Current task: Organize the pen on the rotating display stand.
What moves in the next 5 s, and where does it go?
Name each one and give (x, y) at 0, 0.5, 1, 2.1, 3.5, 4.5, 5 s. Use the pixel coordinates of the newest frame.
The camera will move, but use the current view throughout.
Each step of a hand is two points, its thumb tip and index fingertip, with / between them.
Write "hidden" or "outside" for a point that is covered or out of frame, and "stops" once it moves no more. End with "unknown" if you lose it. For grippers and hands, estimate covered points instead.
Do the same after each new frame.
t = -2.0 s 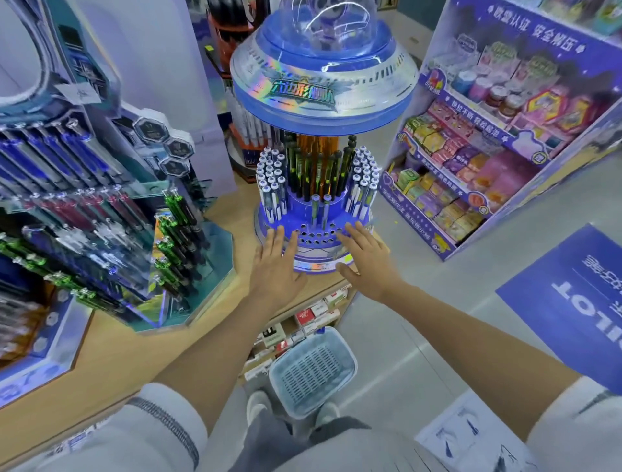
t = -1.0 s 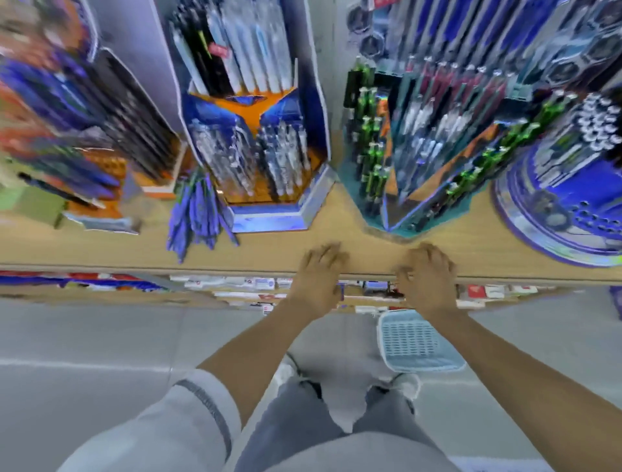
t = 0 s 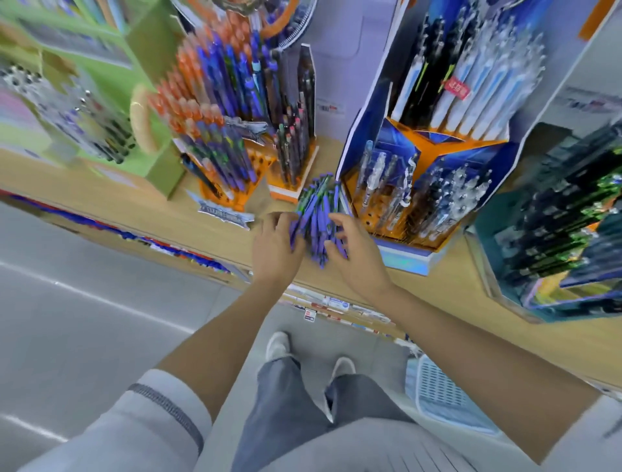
pile of purple and green pens: (319, 216) (315, 224) (314, 223) (309, 238) hidden hidden hidden
bunch of purple and green pens: hidden hidden hidden (352, 264) outside outside outside
purple and green pen: hidden hidden hidden (371, 300) outside outside outside
left hand: (300, 233)/(294, 222) (302, 227)/(296, 227) (305, 224)/(305, 225) (347, 282)/(335, 293) outside outside outside
right hand: (326, 239)/(328, 214) (317, 219)/(336, 202) (320, 215)/(336, 209) (368, 308)/(362, 301) outside outside outside

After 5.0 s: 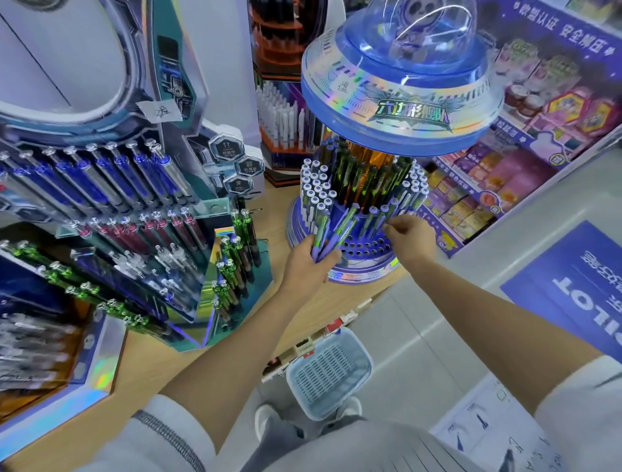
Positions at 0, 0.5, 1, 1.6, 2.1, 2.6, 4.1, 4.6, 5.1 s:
bunch of purple and green pens: (331, 234) (350, 242) (346, 233) (344, 231) (353, 236) (352, 236) (366, 243) (359, 234) (367, 242)
purple and green pen: hidden hidden (427, 212) (404, 213) hidden hidden hidden hidden hidden
purple and green pen: hidden hidden hidden hidden (372, 230) (431, 217) hidden hidden hidden
purple and green pen: hidden hidden hidden hidden hidden hidden (390, 249) (418, 218) hidden
left hand: (338, 249)/(334, 243) (356, 259)/(351, 253) (349, 248)/(347, 250) (345, 246)/(347, 246) (358, 249)/(356, 253) (360, 247)/(360, 254) (359, 263)/(373, 269) (349, 250)/(359, 257) (362, 251)/(371, 253)
right hand: (387, 225)/(387, 225) (366, 244)/(371, 236) (432, 206)/(449, 200) (404, 212)/(413, 203) (389, 222)/(392, 222) (444, 207)/(451, 201) (407, 230)/(413, 228) (419, 214)/(428, 214) (399, 226)/(402, 230)

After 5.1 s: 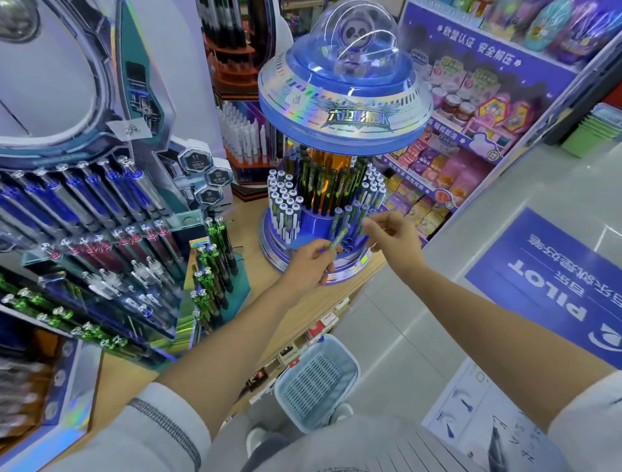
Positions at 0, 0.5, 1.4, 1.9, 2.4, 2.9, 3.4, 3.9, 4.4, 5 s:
purple and green pen: (336, 240) (380, 212) (359, 214) (359, 213) (354, 220) hidden hidden hidden hidden hidden
left hand: (333, 249)/(341, 250) (329, 256)/(329, 238) (323, 265)/(322, 243) (323, 267)/(322, 245) (324, 269)/(323, 247) (307, 287)/(312, 267) outside/(132, 449) outside outside outside
right hand: (363, 222)/(366, 226) (387, 204)/(392, 197) (364, 206)/(364, 198) (363, 205)/(363, 197) (362, 217)/(360, 204) (344, 254)/(334, 248) (247, 410)/(229, 374) outside outside outside

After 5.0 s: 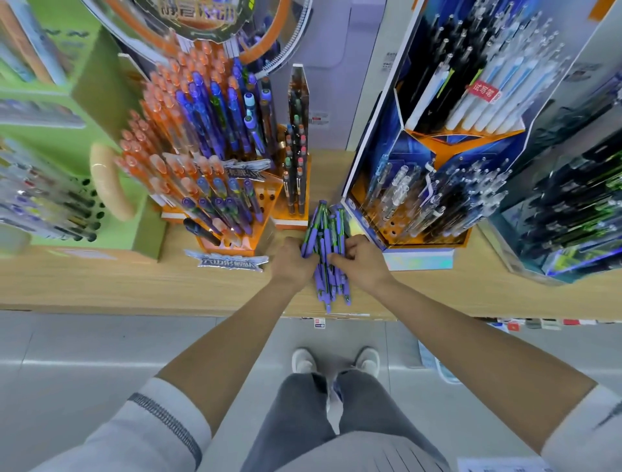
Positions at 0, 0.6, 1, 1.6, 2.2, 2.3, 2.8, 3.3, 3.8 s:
bunch of purple and green pens: (313, 232) (314, 231) (342, 252) outside outside outside outside outside outside
purple and green pen: hidden (347, 242) (378, 268) outside outside outside outside outside outside
left hand: (313, 254)/(306, 257) (314, 243)/(314, 250) (346, 260)/(342, 276) outside outside outside outside outside outside
right hand: (326, 256)/(339, 253) (337, 253)/(343, 253) (372, 286)/(372, 270) outside outside outside outside outside outside

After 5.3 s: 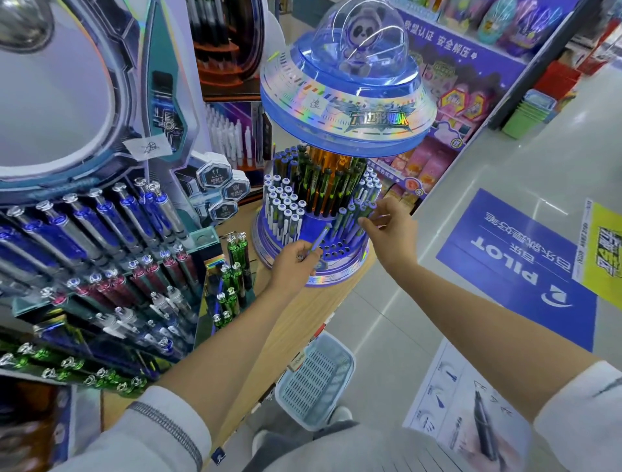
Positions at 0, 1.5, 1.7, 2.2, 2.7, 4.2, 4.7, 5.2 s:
purple and green pen: (317, 240) (373, 219) (361, 225) (352, 232) hidden hidden hidden hidden
left hand: (317, 250)/(318, 258) (333, 260)/(330, 243) (330, 273)/(326, 247) (326, 275)/(325, 248) (311, 311)/(311, 297) outside outside outside
right hand: (361, 219)/(372, 213) (377, 211)/(384, 203) (365, 218)/(366, 208) (357, 230)/(355, 212) (342, 270)/(333, 262) outside outside outside

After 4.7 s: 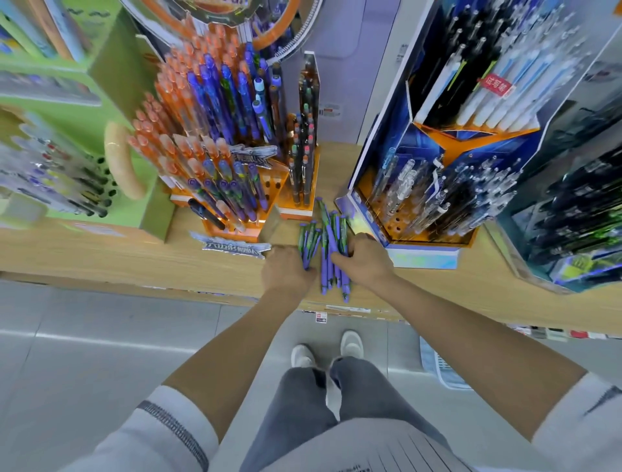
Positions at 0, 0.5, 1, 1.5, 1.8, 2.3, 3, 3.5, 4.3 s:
bunch of purple and green pens: (309, 243) (305, 243) (311, 249) (393, 272) (543, 333) outside outside outside outside
purple and green pen: hidden hidden (347, 259) (433, 291) (582, 367) outside outside outside hidden
left hand: (310, 265)/(296, 264) (307, 257)/(299, 267) (315, 261)/(318, 270) (387, 291)/(386, 292) (536, 347)/(523, 353) outside outside outside outside
right hand: (331, 253)/(349, 257) (335, 259)/(349, 273) (343, 252)/(353, 258) (430, 288)/(435, 281) (587, 359)/(591, 359) outside outside outside outside

